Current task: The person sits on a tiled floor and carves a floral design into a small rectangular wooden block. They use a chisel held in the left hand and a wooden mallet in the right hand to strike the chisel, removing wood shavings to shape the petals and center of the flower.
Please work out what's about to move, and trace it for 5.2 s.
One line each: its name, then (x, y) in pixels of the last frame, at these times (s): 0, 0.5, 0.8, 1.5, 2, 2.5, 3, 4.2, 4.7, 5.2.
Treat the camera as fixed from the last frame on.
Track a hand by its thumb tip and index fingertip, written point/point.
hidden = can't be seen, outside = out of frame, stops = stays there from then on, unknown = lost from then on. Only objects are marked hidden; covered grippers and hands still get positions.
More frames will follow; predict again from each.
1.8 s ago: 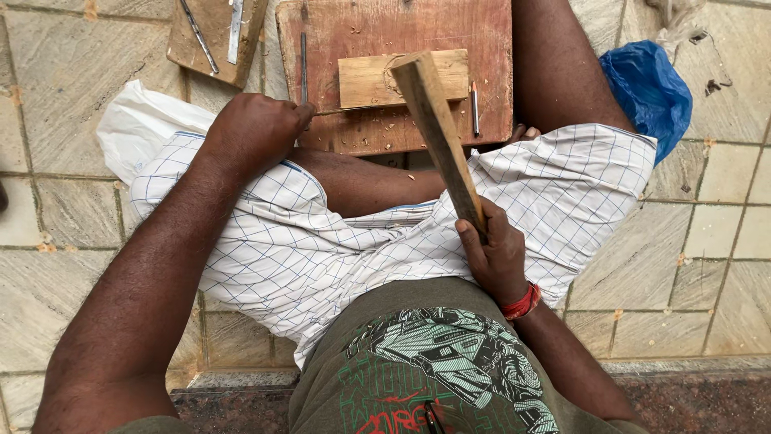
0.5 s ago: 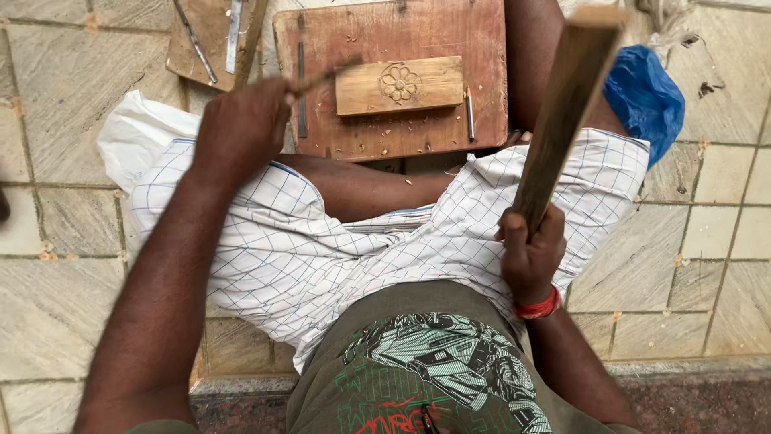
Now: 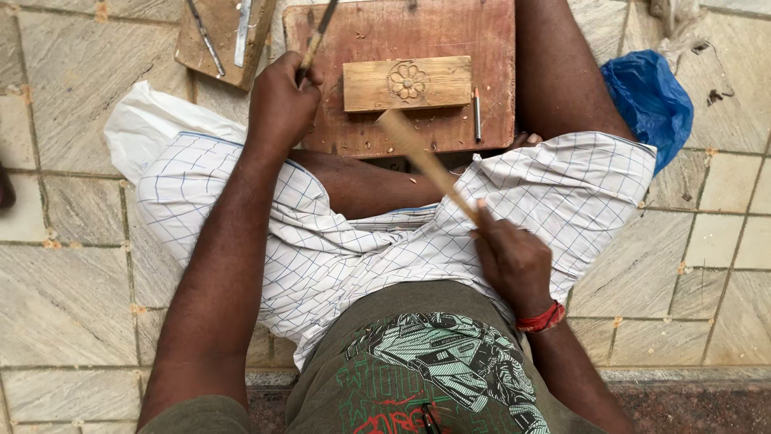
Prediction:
wooden mallet stick: (436, 172) (426, 178) (465, 169) (586, 88) (476, 48) (426, 99) (420, 102) (488, 47) (557, 15) (506, 71)
flat chisel with tan wrapped middle: (314, 43) (342, 51) (336, 54) outside (302, 56) (298, 61) (301, 57) (291, 53) (292, 44) (378, 52)
left hand: (314, 83)/(311, 82) (335, 79)/(341, 78) (330, 86)/(333, 82) outside (269, 71)/(288, 52) (265, 75)/(284, 55) (261, 69)/(281, 52) (255, 61)/(276, 43) (265, 55)/(273, 46) (342, 68)/(359, 49)
right hand: (472, 234)/(479, 204) (455, 243)/(459, 206) (486, 239)/(497, 199) (556, 171)/(576, 148) (477, 128)/(497, 90) (454, 159)/(467, 118) (449, 160)/(460, 119) (473, 141)/(488, 95) (521, 114)/(555, 77) (505, 145)/(537, 107)

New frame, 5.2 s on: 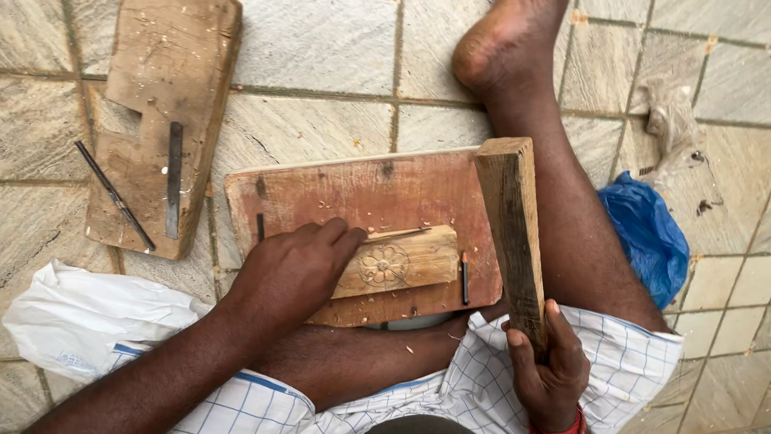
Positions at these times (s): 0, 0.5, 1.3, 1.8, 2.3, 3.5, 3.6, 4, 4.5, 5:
wooden mallet stick: (516, 245) (515, 265) (644, 327) (604, 245) (587, 226) (561, 250) (557, 251) (549, 241) (572, 255) (556, 265)
flat chisel with tan wrapped middle: (376, 236) (387, 232) (382, 234) (338, 193) (321, 298) outside stops
thin dark metal gouge: (114, 195) (114, 195) (114, 195) (114, 195) (114, 195) (139, 155) (133, 159) (206, 162) (296, 166) (366, 259)
left hand: (336, 259)/(354, 233) (334, 257)/(353, 234) (334, 254)/(349, 236) (311, 216)/(310, 188) (291, 215)/(295, 198) (141, 162)/(125, 169) (135, 162)/(124, 170) (241, 184)/(240, 164) (294, 169)/(286, 165) (362, 247)/(359, 233)
right hand: (517, 335)/(553, 305) (521, 354)/(552, 324) (505, 365)/(509, 335) (552, 342)/(601, 313) (538, 315)/(581, 279) (534, 324)/(572, 286) (532, 325)/(569, 285) (527, 315)/(552, 280) (545, 326)/(550, 297) (541, 345)/(550, 310)

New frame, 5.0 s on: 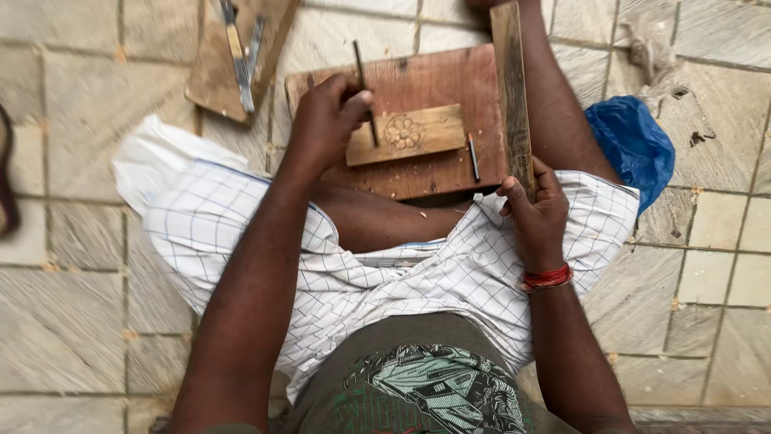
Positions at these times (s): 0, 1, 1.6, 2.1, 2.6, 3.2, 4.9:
wooden mallet stick: (513, 102) hidden (424, 52) (427, 94) (428, 125) (487, 146) (507, 64)
thin dark metal gouge: (365, 94) (370, 92) (370, 95) (372, 99) (367, 101) (346, 88) (367, 104)
left hand: (363, 95)/(362, 93) (372, 97)/(364, 88) (367, 96)/(365, 90) (366, 99)/(360, 94) (368, 99)/(359, 95) (342, 77)/(339, 69) (374, 113)/(364, 102)
right hand: (510, 177)/(517, 155) (461, 49)/(468, 55) (453, 52)/(458, 57) (448, 51)/(458, 53) (457, 213)/(462, 177) (532, 220)/(543, 195) (487, 80)/(493, 51)

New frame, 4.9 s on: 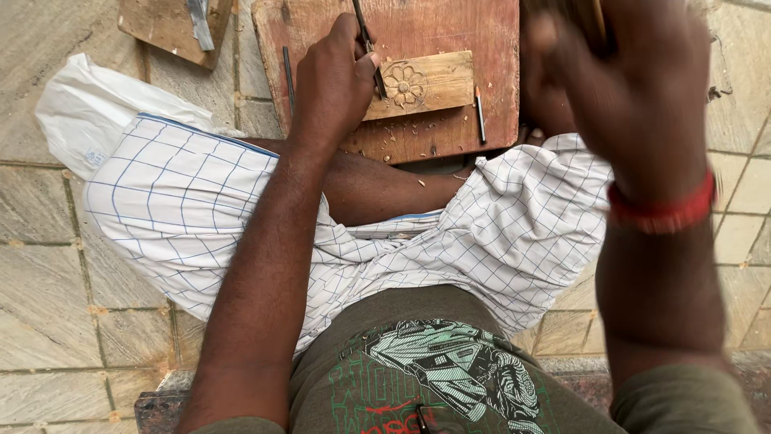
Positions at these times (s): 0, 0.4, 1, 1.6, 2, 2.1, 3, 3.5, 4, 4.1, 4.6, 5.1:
wooden mallet stick: (578, 18) hidden hidden (599, 125) (586, 118) (585, 118) (609, 115) (643, 128) (617, 123) (618, 123) (618, 111) (634, 102)
thin dark metal gouge: (369, 45) (368, 50) (362, 48) (454, 56) (459, 60) (461, 62) (427, 108) (411, 128) (499, 140) (493, 137) (463, 122) (434, 109)
left hand: (374, 55)/(362, 39) (373, 58)/(357, 42) (369, 54)/(360, 38) (441, 71)/(448, 60) (445, 76)/(448, 65) (444, 76)/(446, 67) (471, 97)/(482, 93) (432, 188)/(438, 181) (464, 146)/(471, 131) (418, 131)/(421, 103) (497, 179)/(491, 166) (516, 108)/(510, 113)

